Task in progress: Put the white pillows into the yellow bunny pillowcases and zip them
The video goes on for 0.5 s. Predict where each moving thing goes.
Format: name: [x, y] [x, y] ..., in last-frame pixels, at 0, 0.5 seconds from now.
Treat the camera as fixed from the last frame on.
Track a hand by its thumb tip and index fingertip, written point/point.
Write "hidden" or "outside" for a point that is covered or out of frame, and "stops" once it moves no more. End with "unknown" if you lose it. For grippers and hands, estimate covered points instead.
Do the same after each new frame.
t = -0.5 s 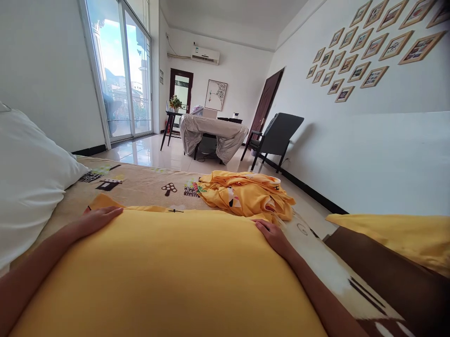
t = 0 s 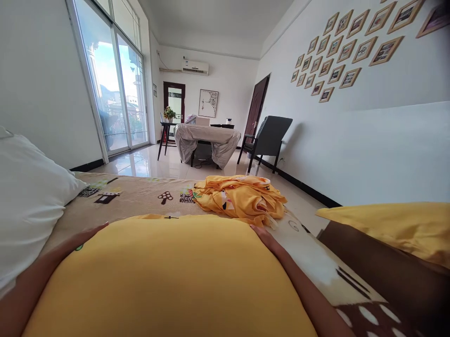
right hand: [250, 223]/[246, 230] [210, 246]/[207, 244]

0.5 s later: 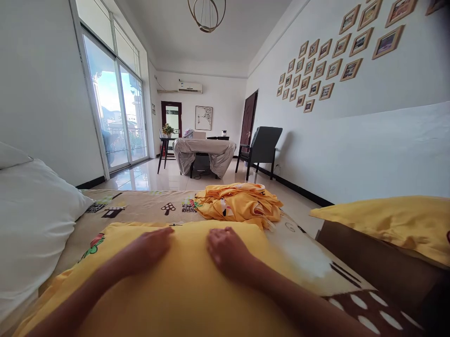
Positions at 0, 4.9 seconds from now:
pillow in yellow bunny pillowcase: [179, 286] [167, 327]
right hand: [213, 247]/[210, 246] [267, 276]/[259, 268]

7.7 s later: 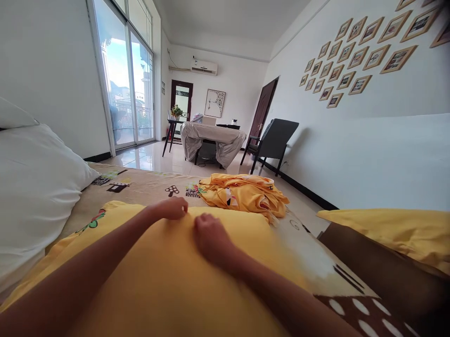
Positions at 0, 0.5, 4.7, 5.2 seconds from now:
pillow in yellow bunny pillowcase: [172, 276] [178, 271] hidden [449, 218]
right hand: [202, 234]/[198, 231] [204, 247]/[197, 247] unknown

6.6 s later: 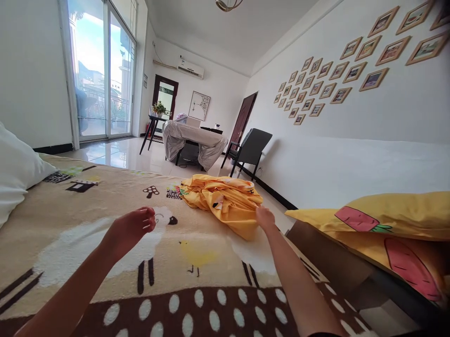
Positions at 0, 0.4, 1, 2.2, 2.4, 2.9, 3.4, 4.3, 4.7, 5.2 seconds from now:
yellow bunny pillowcase: hidden hidden [233, 186] [224, 173] [224, 172] [198, 261] [163, 262] [178, 247] [172, 234] [199, 241]
left hand: [147, 213]/[150, 213] [150, 215]/[153, 214] [142, 212]/[142, 210] [136, 211]/[138, 210] [141, 212]/[145, 213] [186, 263]/[190, 254] [157, 224]/[150, 229] [135, 228]/[129, 237] [110, 205]/[112, 205] [141, 241]/[144, 239]
right hand: [248, 214]/[251, 210] [254, 198]/[252, 193] [247, 203]/[247, 203] [248, 159]/[246, 146] [239, 141]/[244, 115] [214, 226]/[220, 208] [206, 268]/[198, 254] [240, 228]/[239, 236] [249, 220]/[246, 222] [272, 214]/[286, 202]

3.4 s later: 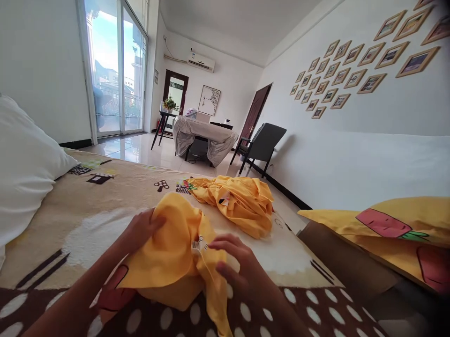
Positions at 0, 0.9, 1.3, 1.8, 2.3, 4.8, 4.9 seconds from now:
yellow bunny pillowcase: [172, 253] [187, 240] [181, 227] [207, 235] [216, 244] [161, 259] [162, 258]
left hand: [167, 217]/[161, 221] [147, 219]/[142, 227] [124, 196]/[126, 197] [153, 231]/[155, 230] [132, 237]/[128, 243] unknown
right hand: [214, 262]/[207, 247] [250, 225]/[247, 233] [259, 218]/[255, 219] [284, 213]/[300, 201] [308, 215]/[338, 206] [235, 223]/[236, 222] [233, 218]/[235, 217]

